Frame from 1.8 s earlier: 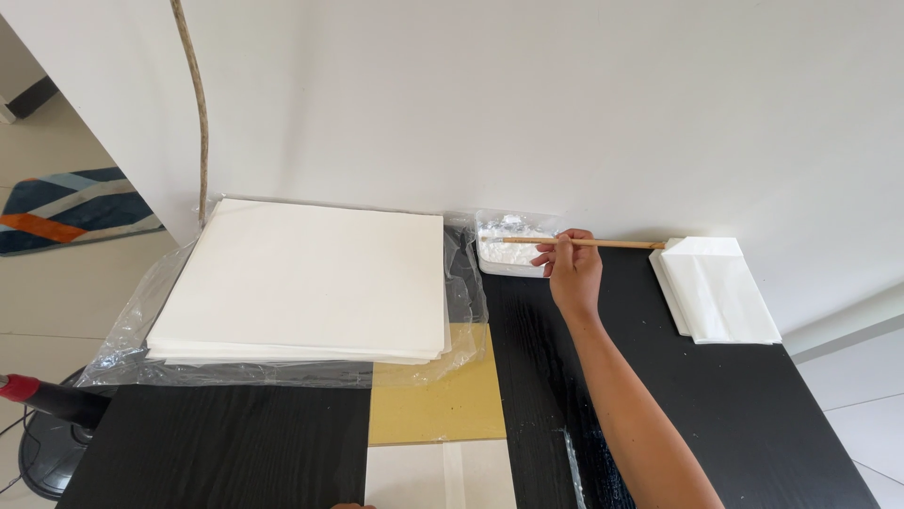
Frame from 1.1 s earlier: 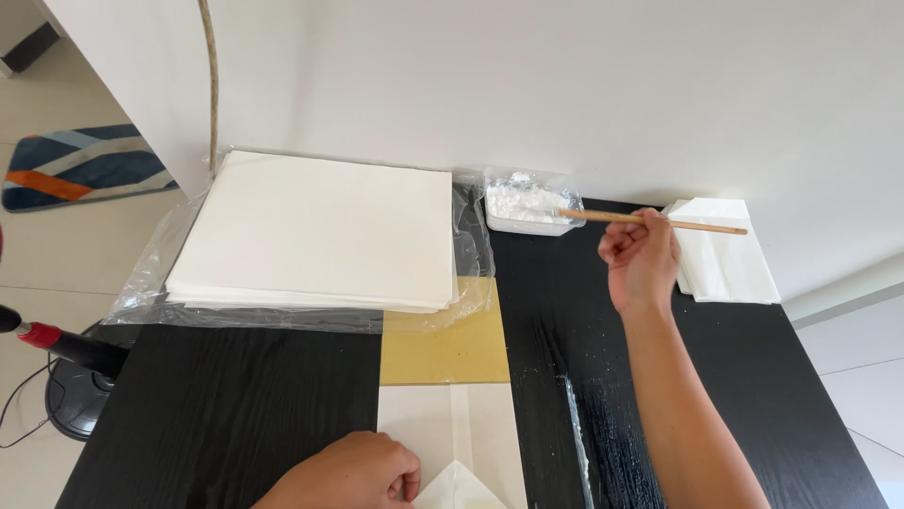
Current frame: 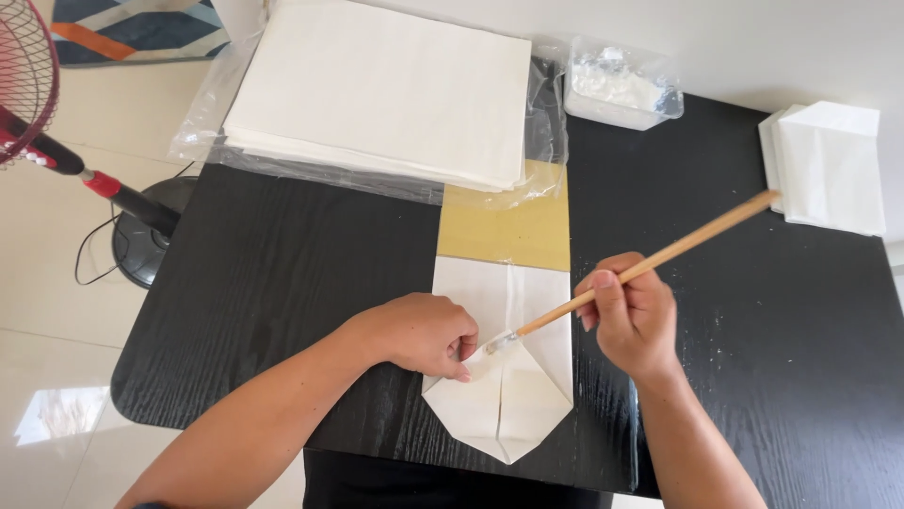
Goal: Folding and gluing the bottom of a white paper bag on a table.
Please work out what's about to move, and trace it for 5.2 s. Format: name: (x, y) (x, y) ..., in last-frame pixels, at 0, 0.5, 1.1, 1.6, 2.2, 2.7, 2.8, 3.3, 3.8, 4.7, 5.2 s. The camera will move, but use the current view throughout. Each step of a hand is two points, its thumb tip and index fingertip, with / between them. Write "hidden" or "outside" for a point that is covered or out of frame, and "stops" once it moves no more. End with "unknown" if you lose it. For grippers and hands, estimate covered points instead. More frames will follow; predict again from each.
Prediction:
wooden-handled glue brush: (630, 274) (633, 286) (639, 292) (636, 292) (641, 296) (653, 305) (652, 302) (629, 312) (640, 320) (632, 315) (646, 314)
left hand: (463, 378)/(459, 363) (463, 380)/(460, 362) (462, 380)/(459, 361) (463, 379)/(459, 361) (461, 377)/(457, 359) (459, 376)/(455, 360) (460, 377)/(456, 360) (456, 379)/(440, 364) (455, 380)/(425, 363) stops
right hand: (606, 269)/(587, 290) (597, 284)/(584, 303) (601, 290)/(586, 309) (598, 293)/(581, 313) (603, 292)/(586, 308) (610, 301)/(589, 316) (611, 302)/(589, 319) (578, 312)/(565, 326) (589, 317)/(573, 329) (582, 313)/(568, 327) (591, 317)/(577, 333)

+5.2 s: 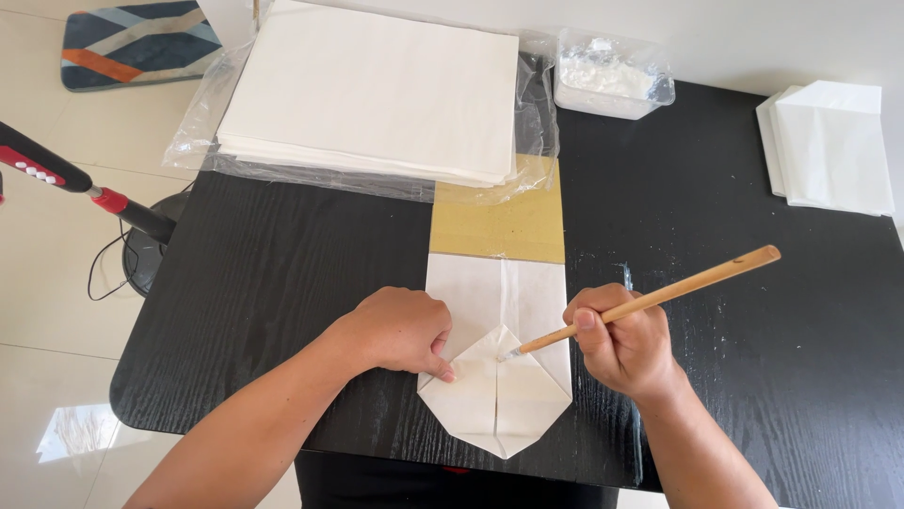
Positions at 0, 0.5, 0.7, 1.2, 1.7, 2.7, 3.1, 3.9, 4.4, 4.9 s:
wooden-handled glue brush: (640, 303) (668, 295) (652, 292) (648, 284) (660, 278) (671, 287) (661, 287) (695, 290) (644, 306) (671, 311)
left hand: (448, 378)/(424, 361) (452, 383)/(460, 346) (455, 383)/(460, 353) (453, 384)/(457, 356) stops
right hand: (584, 309)/(571, 325) (615, 293)/(596, 311) (604, 293)/(585, 310) (600, 288)/(586, 308) (613, 286)/(599, 305) (622, 287)/(599, 310) (611, 289)/(589, 310) (642, 286)/(616, 311) (593, 302)/(573, 323) (614, 298)/(592, 313)

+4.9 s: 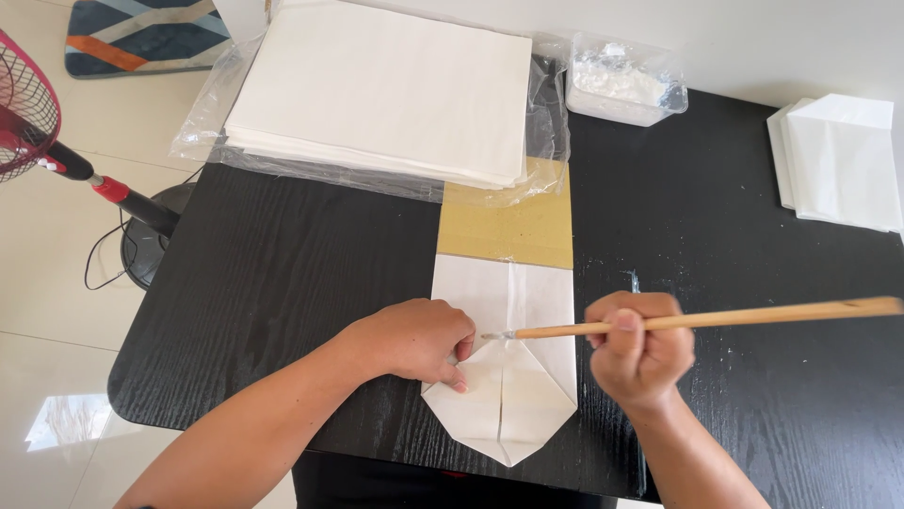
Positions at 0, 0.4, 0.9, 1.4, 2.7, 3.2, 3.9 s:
wooden-handled glue brush: (688, 321) (691, 325) (646, 322) (791, 215) (698, 122) (694, 128) (694, 128)
left hand: (462, 385)/(459, 360) (460, 385)/(455, 362) (461, 387)/(446, 360) (462, 393)/(482, 330) (492, 387)/(485, 345) (466, 388)/(485, 336) (472, 393)/(473, 361)
right hand: (629, 305)/(605, 320) (643, 312)/(615, 327) (594, 314)/(576, 332) (861, 210)/(821, 218) (682, 109)/(681, 105) (676, 160)/(700, 160) (526, 383)/(519, 332)

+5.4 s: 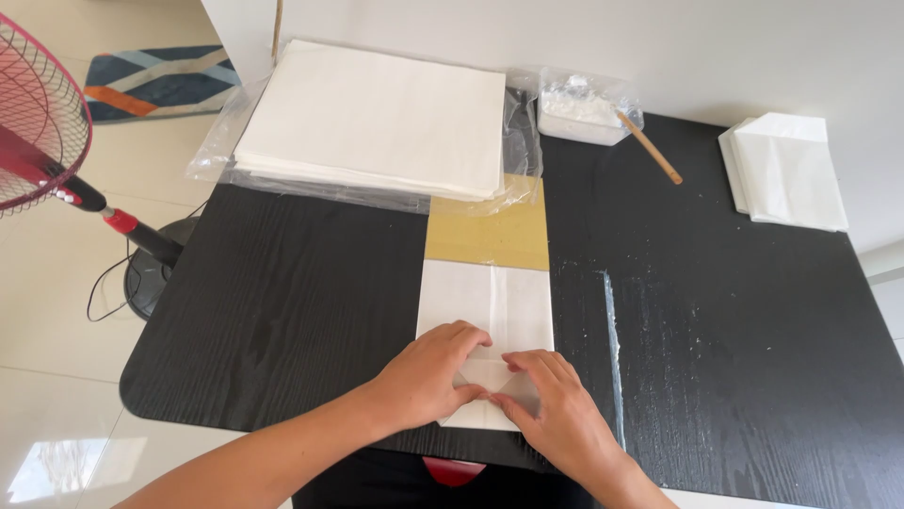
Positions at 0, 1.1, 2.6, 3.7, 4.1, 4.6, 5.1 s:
wooden-handled glue brush: (647, 144) (683, 128) (703, 219) (653, 428) (671, 450) (674, 445) (675, 475)
left hand: (488, 396)/(489, 346) (516, 373)/(486, 341) (466, 449)/(450, 455) (500, 482)/(489, 378) stops
right hand: (495, 400)/(502, 361) (675, 115)/(664, 115) (734, 195)/(692, 216) (603, 435)/(587, 436) (618, 461)/(596, 459) (628, 449)/(604, 438) (663, 483)/(631, 472)

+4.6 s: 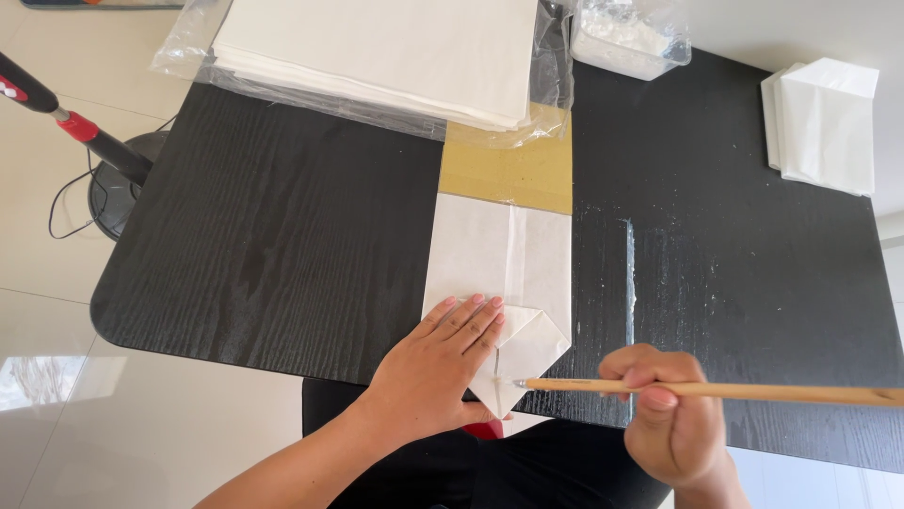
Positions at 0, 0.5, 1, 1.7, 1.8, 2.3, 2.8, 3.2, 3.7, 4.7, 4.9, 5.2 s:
wooden-handled glue brush: (702, 390) (700, 419) (702, 416) (702, 414) (702, 395) (650, 348) (695, 358) (722, 374) (644, 349) (712, 379) (664, 357) (677, 362)
left hand: (502, 413)/(503, 315) (502, 419)/(503, 318) (503, 415)/(502, 315) (499, 416)/(496, 311) (491, 408)/(487, 307) (482, 398)/(479, 310) (483, 399)/(475, 311) (483, 398)/(477, 311) (480, 399)/(479, 309) (488, 409)/(478, 311) (500, 417)/(478, 309) (499, 415)/(477, 309)
right hand: (658, 393)/(629, 380) (695, 428)/(654, 414) (666, 423)/(635, 415) (709, 423)/(671, 409) (715, 405)/(680, 388) (633, 350)/(607, 350) (679, 360)/(652, 361) (723, 374)/(693, 373) (630, 343)/(615, 351) (727, 366)/(701, 376) (651, 346)/(633, 360) (664, 350)/(647, 363)

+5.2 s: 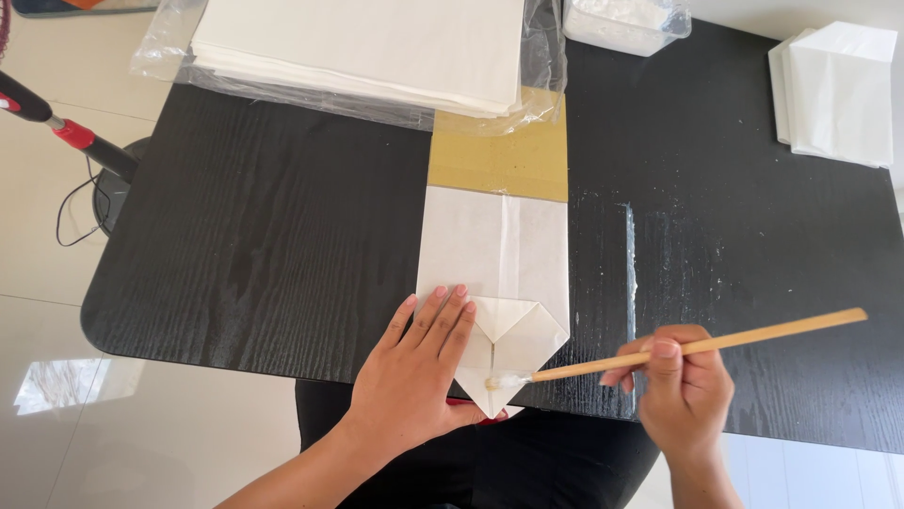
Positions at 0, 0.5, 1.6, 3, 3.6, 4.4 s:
wooden-handled glue brush: (677, 351) (680, 365) (689, 379) (710, 399) (669, 378) (686, 393)
right hand: (663, 339)/(646, 353) (662, 356)/(644, 367) (667, 368)/(648, 381) (724, 391)/(680, 404) (665, 344)/(652, 379) (681, 358)/(661, 395)

